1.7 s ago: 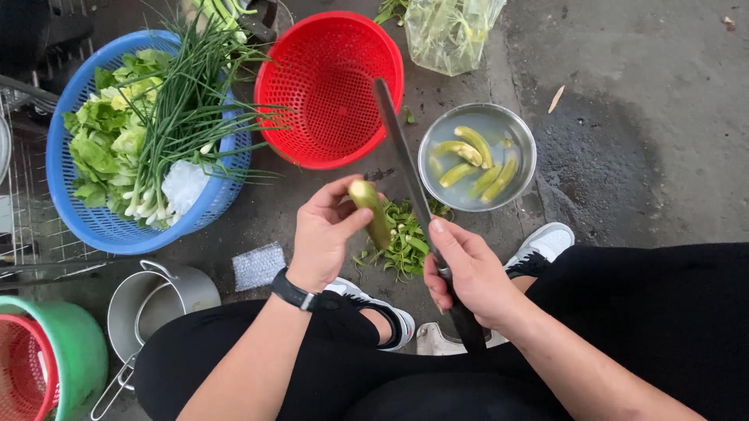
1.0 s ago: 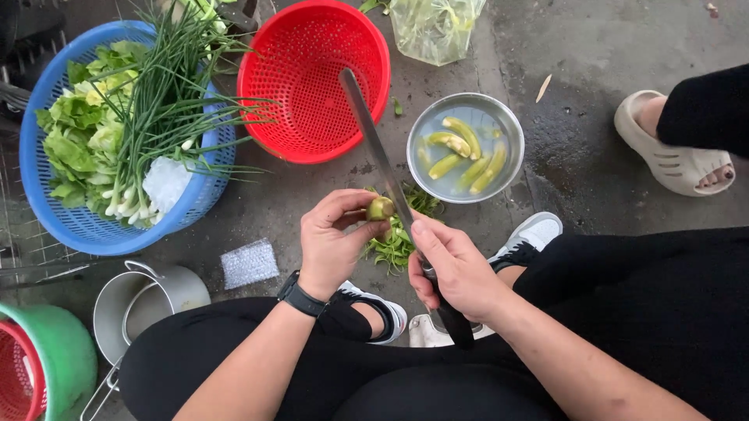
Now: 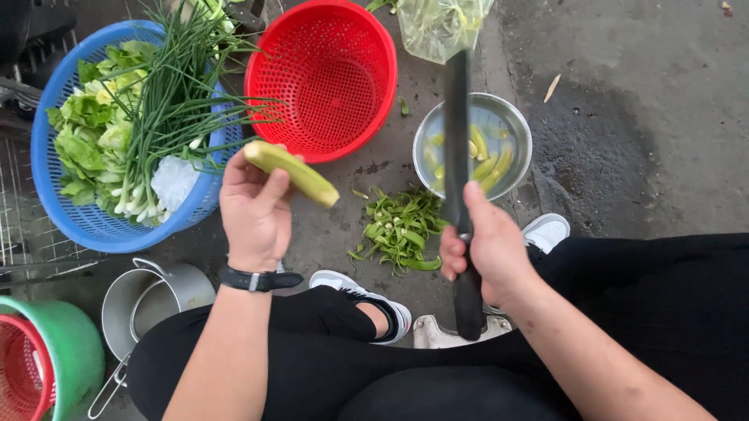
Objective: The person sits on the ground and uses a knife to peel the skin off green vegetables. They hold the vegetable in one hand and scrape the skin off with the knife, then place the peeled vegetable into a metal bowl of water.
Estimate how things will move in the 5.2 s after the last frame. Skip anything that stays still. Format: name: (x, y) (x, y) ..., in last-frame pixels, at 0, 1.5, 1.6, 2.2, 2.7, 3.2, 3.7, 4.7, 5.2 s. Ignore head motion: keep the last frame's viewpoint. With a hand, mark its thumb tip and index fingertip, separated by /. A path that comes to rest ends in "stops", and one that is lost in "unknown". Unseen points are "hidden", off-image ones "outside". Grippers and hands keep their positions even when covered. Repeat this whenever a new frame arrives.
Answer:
large knife with dark wooden handle: (459, 193) (397, 207) (400, 207) (410, 200) (441, 195) (430, 219) (599, 136) (736, 7) (719, 14)
small green banana: (293, 173) (378, 198) (379, 197) (382, 197) (373, 185) (287, 154) (379, 181) (463, 131) hidden
left hand: (293, 173)/(265, 150) (390, 215)/(374, 196) (391, 212)/(379, 198) (386, 210)/(380, 196) (367, 202)/(350, 177) (278, 155)/(263, 147) (372, 159)/(377, 163) (495, 156)/(452, 128) (512, 163)/(495, 124)
right hand: (469, 181)/(457, 217) (418, 229)/(387, 221) (420, 231)/(387, 220) (429, 218)/(403, 245) (456, 184)/(450, 248) (437, 199)/(431, 234) (598, 110)/(576, 157) outside/(728, 5) outside

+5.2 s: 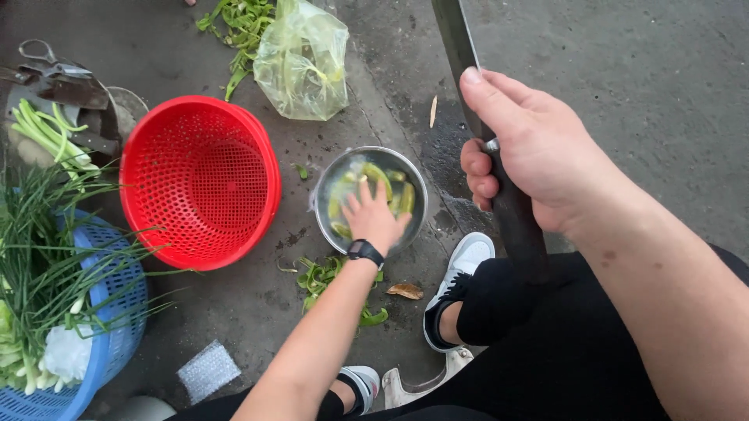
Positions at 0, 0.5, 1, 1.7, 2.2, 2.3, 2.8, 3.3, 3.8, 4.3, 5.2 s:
large knife with dark wooden handle: (477, 117) (458, 117) (459, 179) (187, 233) (110, 275) (115, 272) (100, 264) (101, 256) (107, 253) (105, 255) (96, 262)
left hand: (408, 211)/(379, 176) (386, 224)/(375, 168) (376, 196)/(365, 185) (203, 226)/(214, 247) (114, 270)/(128, 275) (120, 267)/(134, 275) (108, 272)/(124, 282) (116, 271)/(130, 281) (126, 268)/(141, 274) (120, 267)/(135, 270) (117, 268)/(135, 276)
right hand: (463, 74)/(450, 80) (441, 116)/(435, 108) (420, 145)/(440, 93) (339, 207)/(358, 166) (377, 207)/(394, 188) (377, 207)/(394, 192) (389, 196)/(395, 198) (332, 242)/(326, 200) (351, 238)/(356, 199) (360, 204)/(369, 199) (354, 203)/(374, 195)

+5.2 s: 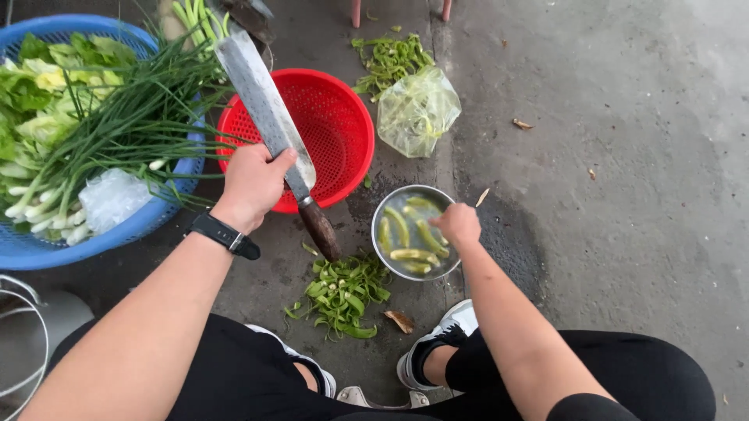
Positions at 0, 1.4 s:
large knife with dark wooden handle: (279, 140) (481, 231)
left hand: (292, 154)/(287, 169) (387, 251)/(379, 237)
right hand: (429, 222)/(445, 226) (459, 249)/(462, 248)

